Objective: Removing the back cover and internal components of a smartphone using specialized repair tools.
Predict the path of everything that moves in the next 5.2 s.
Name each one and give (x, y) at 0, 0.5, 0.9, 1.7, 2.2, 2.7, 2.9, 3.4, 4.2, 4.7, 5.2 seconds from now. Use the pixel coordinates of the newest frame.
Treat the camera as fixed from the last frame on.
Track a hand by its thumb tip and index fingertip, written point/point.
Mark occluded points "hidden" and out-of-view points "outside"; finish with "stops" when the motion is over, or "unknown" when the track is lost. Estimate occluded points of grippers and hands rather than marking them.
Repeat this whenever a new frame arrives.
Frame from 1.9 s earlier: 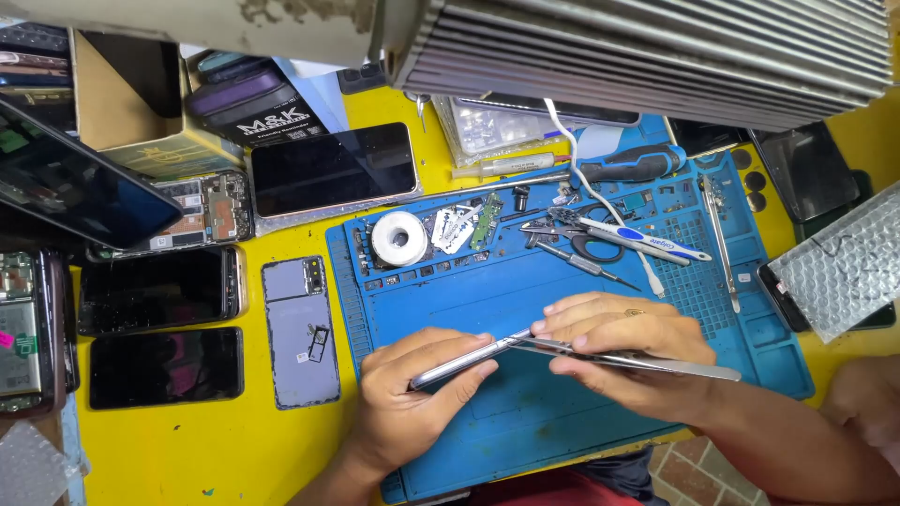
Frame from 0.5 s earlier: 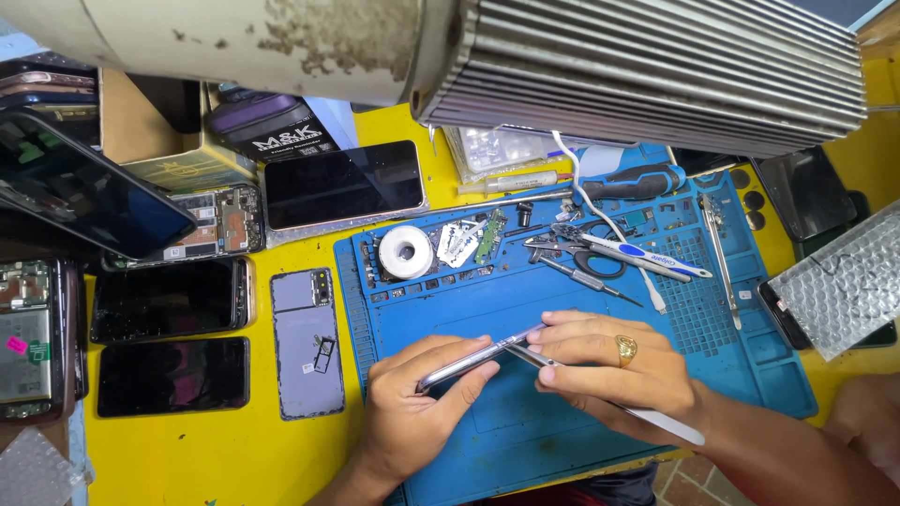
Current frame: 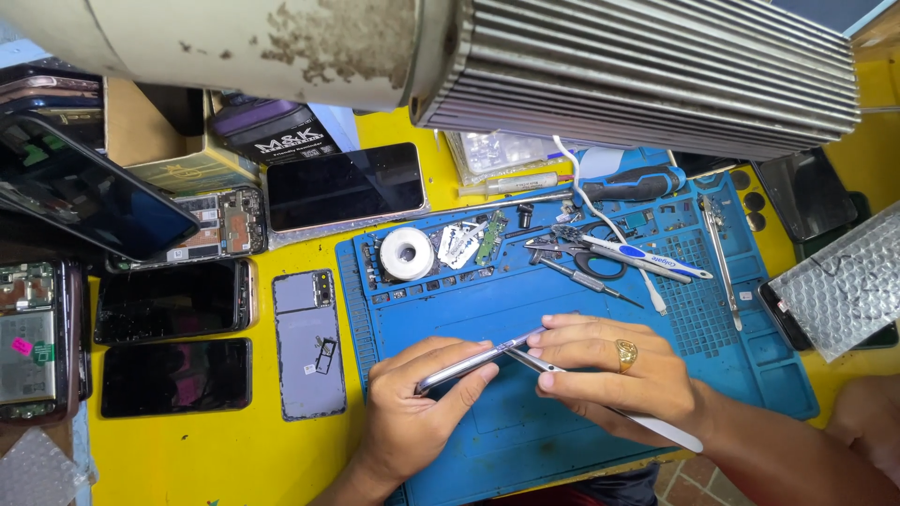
smartphone without back cover: (499, 351) (499, 355) (496, 352) (513, 374) (510, 374) (506, 376) (506, 374) (506, 374) (511, 366) (511, 364) (513, 358)
silver metal tweezers: (605, 401) (610, 402) (722, 389) (582, 277) stops
left hand: (491, 369)/(491, 351) (493, 371)/(493, 354) (486, 372)/(484, 354) (505, 392)/(507, 370) (505, 393)/(502, 357) (511, 390)/(508, 372) (505, 389)/(499, 366) (499, 389)/(490, 371) (501, 385)/(501, 361) (500, 381)/(497, 358) (497, 376)/(496, 354)
right hand: (546, 392)/(538, 379) (551, 395)/(541, 386) (692, 391)/(633, 372) (525, 384)/(511, 354) (524, 383)/(515, 358) (518, 383)/(505, 360) (517, 383)/(506, 358) (520, 381)/(509, 359) (523, 375)/(513, 342) (531, 368)/(516, 339) (539, 363)/(525, 331)

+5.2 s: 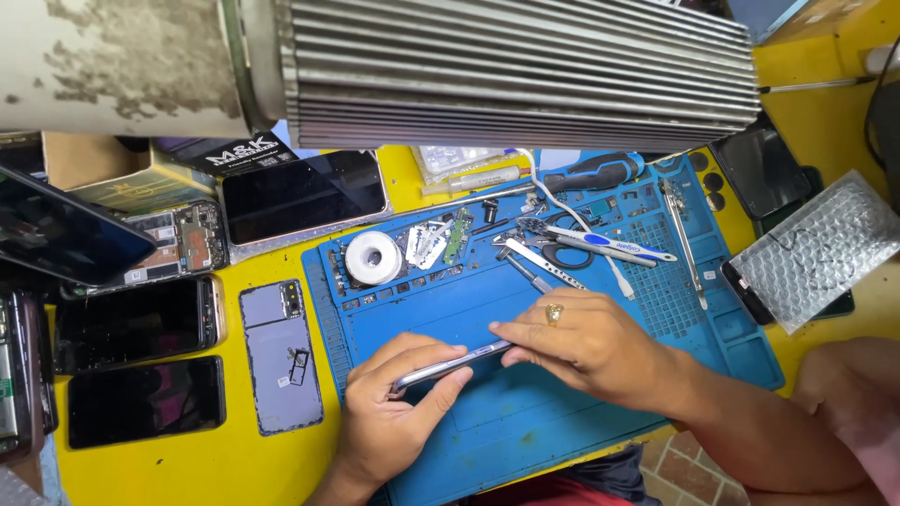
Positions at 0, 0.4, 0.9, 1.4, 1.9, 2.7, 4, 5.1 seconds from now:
smartphone without back cover: (481, 354) (472, 365) (442, 305) (423, 293) (473, 352) (477, 362) (479, 355) (474, 350)
left hand: (467, 374)/(464, 351) (468, 368)/(466, 361) (463, 325)/(458, 300) (461, 291)/(462, 268) (444, 377)/(438, 353) (467, 380)/(455, 355) (457, 377)/(452, 354) (458, 380)/(436, 337)
right hand: (507, 358)/(491, 327) (497, 378)/(480, 337) (485, 333)/(476, 305) (462, 338)/(468, 323) (487, 375)/(480, 340) (493, 362)/(496, 342) (489, 353)/(490, 336) (494, 352)/(487, 329)

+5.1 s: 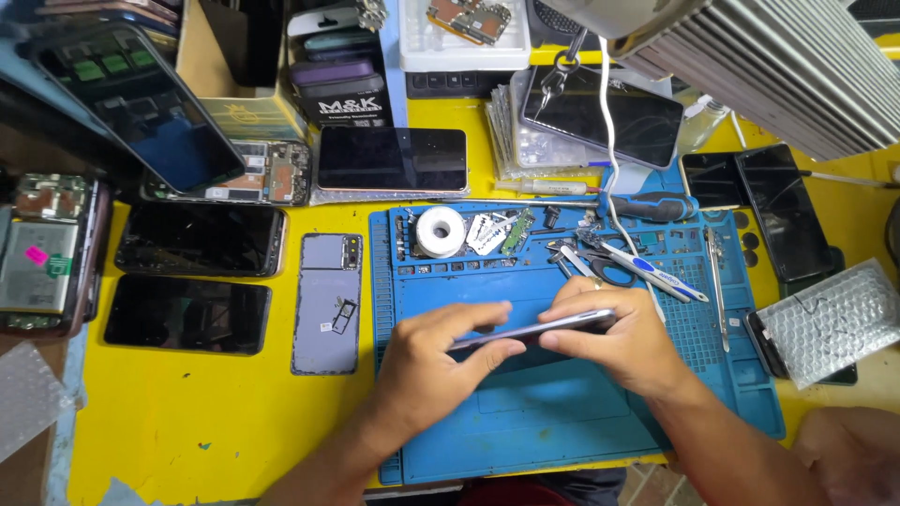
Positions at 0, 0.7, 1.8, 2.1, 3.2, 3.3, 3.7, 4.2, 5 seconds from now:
smartphone without back cover: (532, 332) (506, 330) (497, 326) (496, 346) (505, 309) (506, 309) (504, 310) (509, 331) (514, 337)
left hand: (520, 352)/(508, 308) (514, 385)/(495, 256) (520, 393)/(494, 271) (514, 416)/(501, 286) (471, 327)/(474, 291) (470, 325)/(475, 293) (471, 322)/(476, 298) (483, 340)/(482, 318) (483, 343)/(488, 321)
right hand: (543, 342)/(540, 319) (530, 319)/(526, 319) (499, 405)/(508, 314) (507, 406)/(521, 306) (531, 309)/(551, 284) (530, 310)/(550, 285) (528, 311)/(548, 290) (546, 328)/(543, 328) (535, 337)/(531, 348)

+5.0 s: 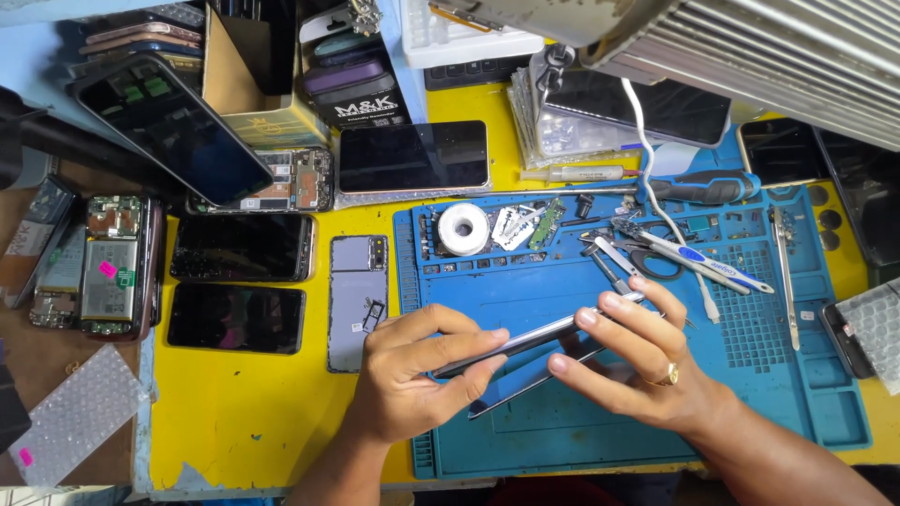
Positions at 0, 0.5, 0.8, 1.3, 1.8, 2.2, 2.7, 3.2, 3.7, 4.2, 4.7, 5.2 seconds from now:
smartphone without back cover: (534, 349) (535, 331) (544, 300) (539, 317) (537, 316) (535, 302) (530, 337) (541, 345) (539, 343) (533, 323) (518, 348) (525, 363)
left hand: (500, 357)/(503, 336) (487, 355)/(483, 300) (490, 348)/(478, 296) (487, 357)/(467, 321) (486, 351)/(467, 322) (477, 362)/(472, 315) (498, 393)/(489, 356) (496, 399)/(487, 373) (501, 389)/(495, 366) (509, 387)/(452, 253) (514, 427)/(490, 293) (521, 441)/(503, 310)
right hand: (562, 345)/(554, 360) (567, 341)/(570, 330) (562, 312)/(620, 288) (540, 336)/(608, 292) (533, 335)/(601, 291) (546, 350)/(596, 278) (563, 399)/(537, 292) (576, 406)/(535, 299) (573, 404)/(533, 303) (559, 385)/(555, 277) (560, 393)/(555, 292) (559, 396)/(551, 332)

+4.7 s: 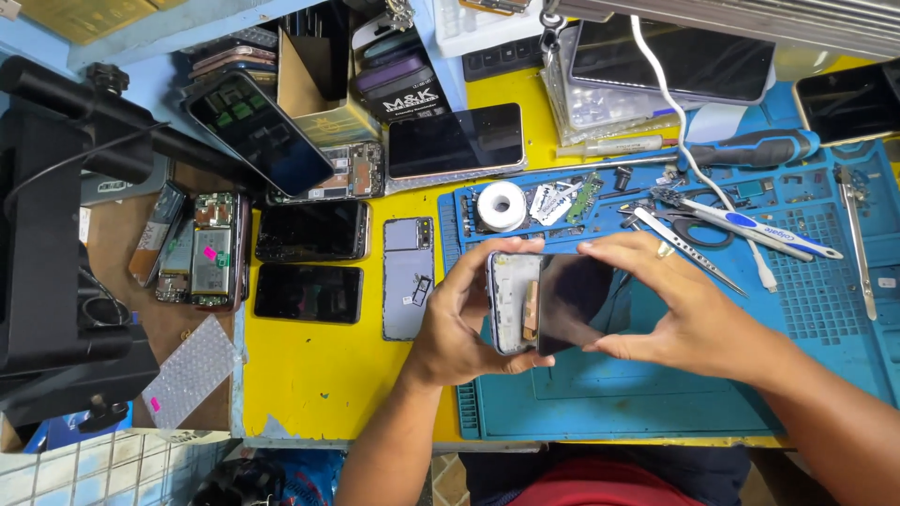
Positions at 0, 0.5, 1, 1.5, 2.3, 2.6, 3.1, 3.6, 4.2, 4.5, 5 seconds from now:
smartphone without back cover: (548, 302) (553, 315) (555, 317) (563, 306) (562, 297) (585, 297) (559, 297) (576, 273) (623, 258) (592, 308) (577, 320)
left hand: (541, 368)/(519, 249) (547, 380)/(528, 261) (553, 384)/(540, 272) (556, 367)/(538, 259) (541, 316)/(552, 276) (530, 323)/(544, 289) (504, 321)/(512, 290) (546, 315)/(549, 276) (554, 317)/(583, 296) (552, 301)/(567, 271) (568, 310)/(572, 299)
right hand: (595, 352)/(586, 252) (594, 353)/(579, 286) (592, 352)/(574, 297) (595, 323)/(580, 288) (617, 296)/(572, 291) (663, 304)/(683, 210) (657, 296)/(652, 268) (650, 257)/(694, 193) (637, 262)/(624, 219) (605, 306)/(597, 291) (590, 329)/(578, 319)

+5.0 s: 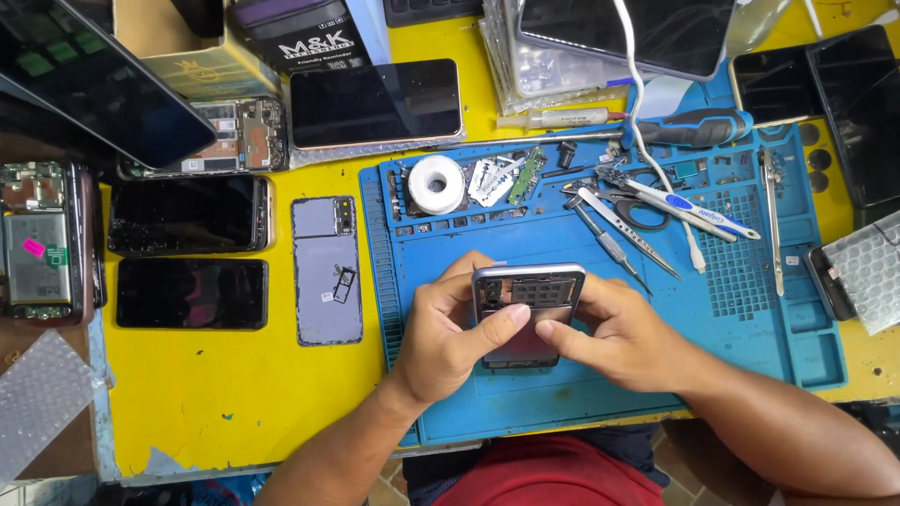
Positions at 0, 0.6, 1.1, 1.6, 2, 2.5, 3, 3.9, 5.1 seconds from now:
smartphone without back cover: (525, 313) (524, 320) (544, 305) (546, 316) (522, 354) (514, 367) stops
gray precision screwdriver: (612, 246) (612, 246) (612, 246) (612, 246) (612, 246) (612, 246) (612, 246) (670, 202) (660, 328)
left hand: (523, 313)/(526, 298) (524, 312)/(520, 309) (404, 230)/(426, 274) (532, 400)/(529, 398) (498, 417)/(512, 410) (491, 428)/(515, 411) (485, 434)/(500, 412) (307, 289)/(313, 293) (586, 321)/(579, 321)
right hand: (543, 328)/(530, 317) (543, 332)/(528, 318) (559, 307)/(552, 287) (532, 346)/(542, 316) (555, 400)/(541, 382) (669, 402)/(653, 386) (606, 238)/(617, 232) (659, 218)/(657, 218) (635, 345)/(694, 332)

